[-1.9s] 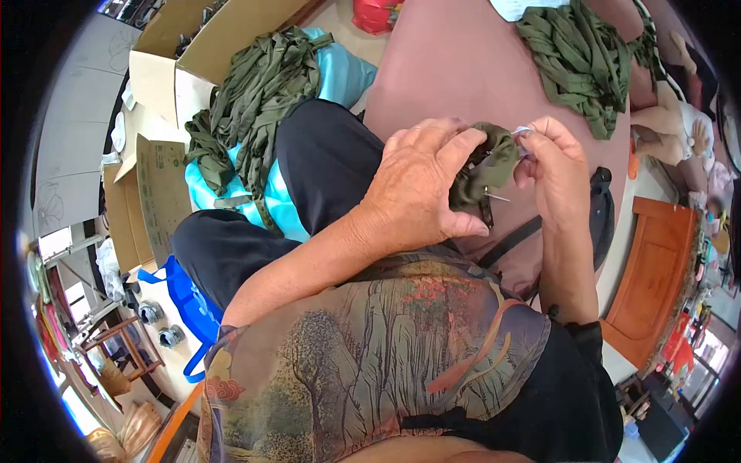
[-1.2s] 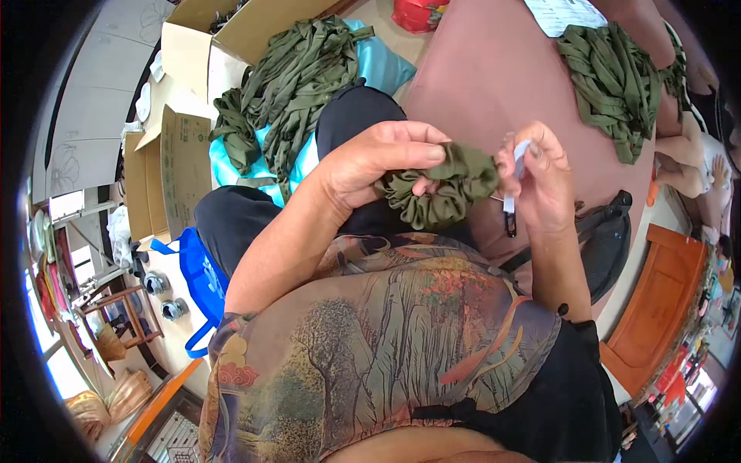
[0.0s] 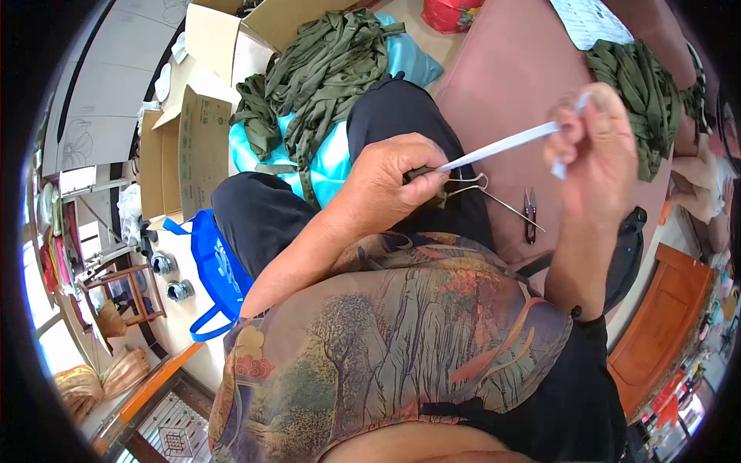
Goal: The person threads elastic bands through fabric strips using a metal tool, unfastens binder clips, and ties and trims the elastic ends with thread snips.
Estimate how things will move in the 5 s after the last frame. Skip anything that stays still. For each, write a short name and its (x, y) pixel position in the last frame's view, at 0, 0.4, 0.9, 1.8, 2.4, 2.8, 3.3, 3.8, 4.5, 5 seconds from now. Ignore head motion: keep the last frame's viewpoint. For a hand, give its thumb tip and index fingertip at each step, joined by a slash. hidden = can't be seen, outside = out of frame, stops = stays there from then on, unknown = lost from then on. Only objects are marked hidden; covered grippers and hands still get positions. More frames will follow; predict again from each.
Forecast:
olive green fabric strip: (426, 185) (403, 224) (416, 216) (464, 186) (495, 194) (488, 195) (496, 210) (499, 199) (499, 183) (522, 161)
white elastic band: (512, 141) (525, 151) (453, 165) (507, 141) (555, 132) (538, 135) (509, 127) (488, 136) (447, 109) (533, 86)
thin metal threading rod: (504, 204) (506, 207) (503, 207) (513, 209) (529, 218) (524, 215) (528, 219) (528, 218) (523, 213) (536, 205)
black binder clip: (465, 185) (444, 206) (459, 206) hidden hidden hidden hidden (481, 179) (480, 169) (497, 143)
left hand: (442, 179)/(443, 173) (420, 209)/(423, 204) (435, 182)/(441, 179) (499, 149)/(502, 135) (542, 156)/(540, 161) (525, 165)/(522, 175) (513, 169)/(519, 171) (488, 109)/(498, 117) (417, 62)/(438, 64) (532, 44)/(564, 61)
right hand: (599, 105)/(586, 104) (658, 109)/(650, 110) (454, 167)/(455, 160) (503, 139)/(500, 142) (594, 105)/(581, 96) (567, 93)/(558, 88) (531, 74)/(522, 57) (549, 195)/(555, 193) (544, 232)/(549, 230) (558, 240)/(563, 236)

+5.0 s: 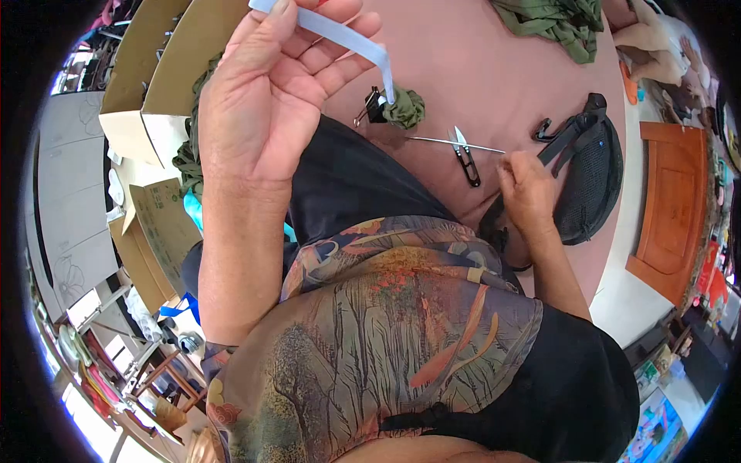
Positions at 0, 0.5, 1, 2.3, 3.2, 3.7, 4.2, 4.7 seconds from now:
olive green fabric strip: (405, 109) (436, 94) (425, 100) stops
white elastic band: (339, 34) (345, 71) (373, 155) (342, 173) (338, 174) (337, 177) stops
thin metal threading rod: (459, 144) (430, 138) (417, 155) (323, 167) (320, 173) (320, 174) (316, 175) (314, 176)
black binder clip: (373, 105) (414, 85) (401, 87) stops
left hand: (261, 12)/outside (298, 22)/(330, 18) (201, 153)/(215, 136) (279, 182)/(291, 180) (278, 179)/(288, 174) (275, 179)/(286, 174) stops
right hand: (503, 168)/(507, 162) (446, 142)/(444, 139) (435, 164)/(435, 162) (339, 173)/(337, 167) (337, 179)/(332, 172) (333, 180)/(331, 174) stops

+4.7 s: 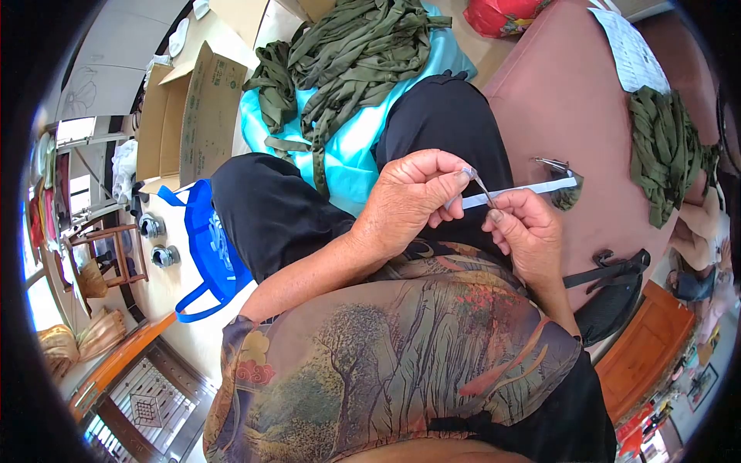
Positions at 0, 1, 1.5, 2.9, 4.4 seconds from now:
white elastic band: (477, 200) (476, 196) (475, 197) (490, 183) (477, 186)
thin metal threading rod: (489, 199) (487, 200) (486, 201) (480, 195) (494, 221)
left hand: (463, 174)/(468, 177) (457, 176)/(463, 174) (460, 179)/(465, 177) (464, 167)/(471, 170) (488, 204)/(491, 189)
right hand: (492, 212)/(492, 204) (491, 213)/(491, 205) (490, 213)/(491, 205) (483, 206)/(482, 202) (492, 177)/(493, 172)

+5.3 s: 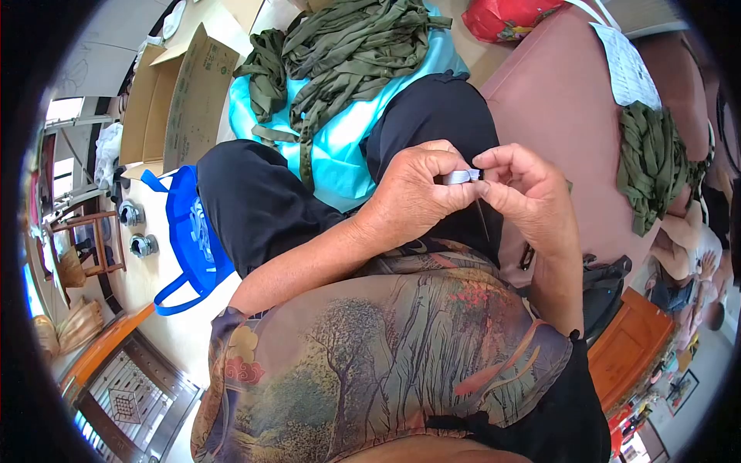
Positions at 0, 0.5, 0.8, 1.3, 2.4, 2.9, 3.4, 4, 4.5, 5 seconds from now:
white elastic band: (461, 177) (459, 180) (463, 180) (465, 155) (461, 153) (431, 72) (436, 44) (432, 29) (422, 62) (466, 136)
thin metal threading rod: (483, 220) (482, 224) (484, 224) (486, 166) (520, 104) outside outside outside outside (329, 82)
olive green fabric strip: hidden hidden hidden hidden hidden hidden hidden outside (309, 52) (294, 61)
left hand: (479, 193)/(467, 186) (473, 195)/(467, 191) (475, 195)/(471, 187) (476, 176)/(477, 167) (446, 109)/(453, 107) (400, 117)/(403, 117) (368, 19)/(367, 19) outside (296, 48)/(299, 47) (294, 69)/(301, 50)
right hand: (480, 184)/(486, 179) (481, 177)/(487, 180) (509, 165)/(515, 167) (482, 181)/(481, 182) (479, 112)/(479, 106) (435, 26)/(418, 40) (448, 13)/(433, 22) (432, 7)/(421, 15) (413, 26)/(400, 33) (364, 112)/(355, 109)

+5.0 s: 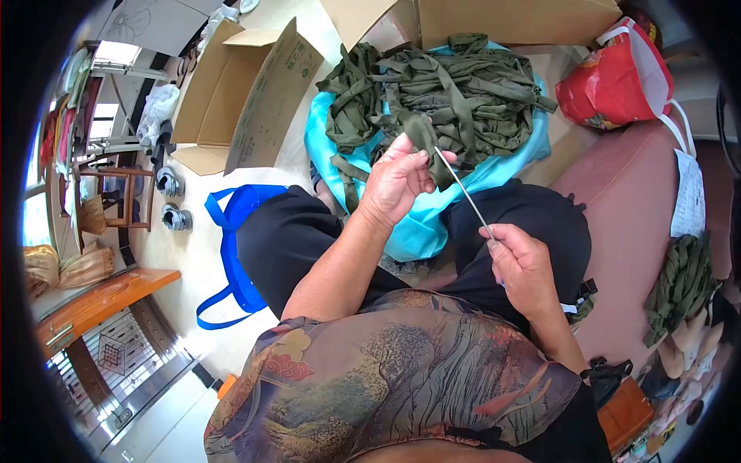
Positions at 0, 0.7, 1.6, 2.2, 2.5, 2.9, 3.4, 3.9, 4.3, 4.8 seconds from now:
thin metal threading rod: (464, 192) (454, 206) (456, 193) (448, 196) (449, 196) (448, 196) (456, 191) (460, 189) (457, 191) (455, 192)
olive green fabric strip: (424, 139) (407, 137) (408, 144) (406, 141) (405, 141) (405, 140) (420, 151) (418, 151) (418, 149) (424, 160)
left hand: (424, 152)/(432, 125) (405, 143)/(416, 121) (402, 147)/(408, 134) (397, 140)/(410, 132) (397, 140)/(411, 132) (402, 142)/(414, 134) (417, 149)/(427, 151) (415, 152)/(427, 134) (419, 159)/(432, 135) (425, 171)/(441, 142)

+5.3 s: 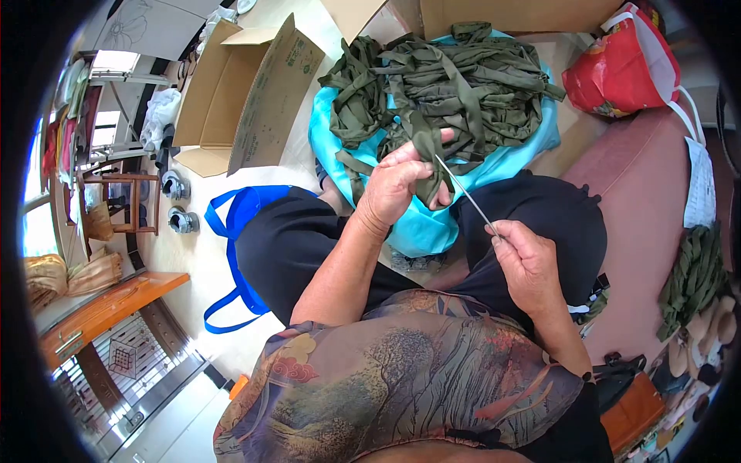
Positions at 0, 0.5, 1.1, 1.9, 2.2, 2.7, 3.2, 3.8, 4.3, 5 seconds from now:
white elastic band: (577, 308) (577, 311) (507, 275) (582, 328) (566, 315) (568, 323) (560, 324) (476, 273) (472, 278) (472, 281)
olive green fabric strip: (427, 156) (491, 181) (373, 172) (494, 167) (464, 200) (468, 212) (465, 218) (451, 217) stops
left hand: (429, 166)/(449, 136) (491, 243)/(500, 233) (386, 152)/(391, 145) (342, 60)/(394, 37) (423, 153)/(446, 166) (456, 200)/(465, 213) (466, 218)/(473, 217) (424, 163)/(432, 170) (417, 154)/(419, 161) (415, 157)/(417, 161)
right hand: (497, 240)/(496, 230) (506, 217)/(508, 201) (432, 213)/(438, 181) (519, 265)/(534, 247) (496, 258)/(506, 250) (489, 249)/(489, 222) (478, 246)/(480, 215) (490, 247)/(489, 237) (498, 272)/(499, 271) (482, 273)/(480, 268)

